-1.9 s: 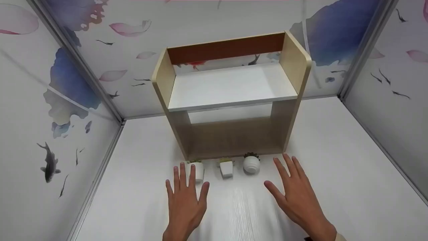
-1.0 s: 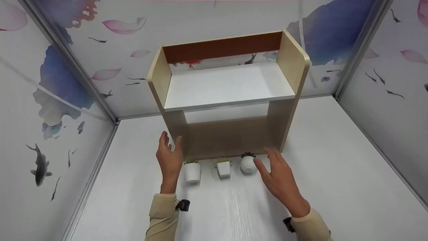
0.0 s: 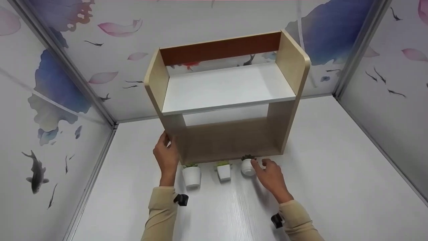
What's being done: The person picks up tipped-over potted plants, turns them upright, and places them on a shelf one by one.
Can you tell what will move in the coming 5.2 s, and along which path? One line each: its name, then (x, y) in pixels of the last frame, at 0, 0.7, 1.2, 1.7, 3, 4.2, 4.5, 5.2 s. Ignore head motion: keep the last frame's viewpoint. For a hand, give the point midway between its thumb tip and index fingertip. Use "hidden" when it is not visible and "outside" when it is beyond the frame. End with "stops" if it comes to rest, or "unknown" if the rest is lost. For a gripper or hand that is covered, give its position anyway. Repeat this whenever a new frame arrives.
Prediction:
dark green succulent in round ribbed white pot: (248, 166) (249, 165) (249, 166) (249, 168) (252, 176) (254, 167) (257, 153) (268, 100)
right hand: (260, 162) (254, 165) (252, 166) (253, 169) (255, 177) (255, 168) (259, 155) (270, 103)

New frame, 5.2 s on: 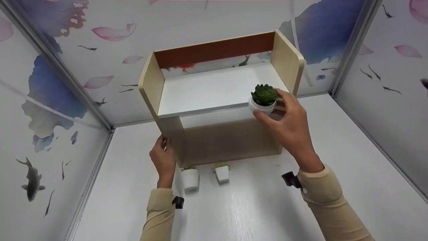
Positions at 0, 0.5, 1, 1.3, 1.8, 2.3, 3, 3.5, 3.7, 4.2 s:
dark green succulent in round ribbed white pot: (263, 100) (265, 76) (263, 76) (263, 76) (262, 81) stops
right hand: (266, 103) (265, 79) (264, 78) (264, 79) (264, 83) (263, 84) (264, 85) (271, 79) (271, 80) (255, 109)

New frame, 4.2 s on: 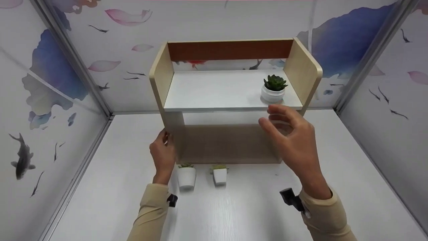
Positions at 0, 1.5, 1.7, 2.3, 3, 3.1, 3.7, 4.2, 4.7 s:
right hand: (267, 115) (234, 155) (233, 157) (231, 163) (227, 167) (226, 168) (225, 169) stops

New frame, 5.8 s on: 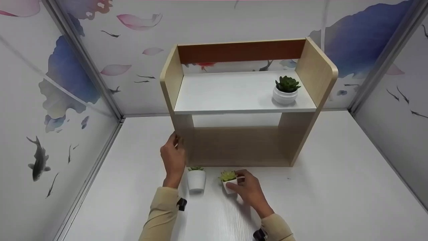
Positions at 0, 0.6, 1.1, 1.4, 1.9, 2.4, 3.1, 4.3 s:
yellow-green succulent in square white pot: (229, 182) (230, 186) (231, 187) (231, 187) (234, 183) (244, 150) (250, 98) (248, 90)
right hand: (233, 179) (235, 188) (236, 190) (234, 187) (236, 183) (247, 151) (252, 100) (252, 90)

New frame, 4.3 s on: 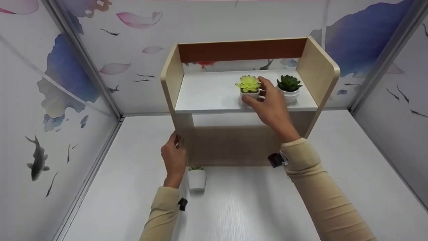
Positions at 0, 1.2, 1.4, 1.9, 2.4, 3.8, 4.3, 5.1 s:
right hand: (253, 89) (247, 125) (238, 136) (223, 149) (211, 160) (197, 177) (196, 176) (202, 172)

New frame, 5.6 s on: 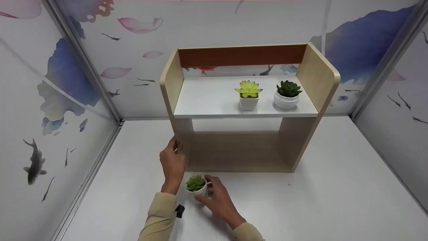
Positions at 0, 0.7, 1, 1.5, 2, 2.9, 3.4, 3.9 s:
green succulent in tapered round white pot: (197, 187) (198, 192) (198, 192) (201, 190) (206, 162) (204, 95) (206, 90) (207, 93)
right hand: (203, 184) (203, 192) (202, 191) (204, 188) (210, 161) (207, 97) (209, 91) (210, 93)

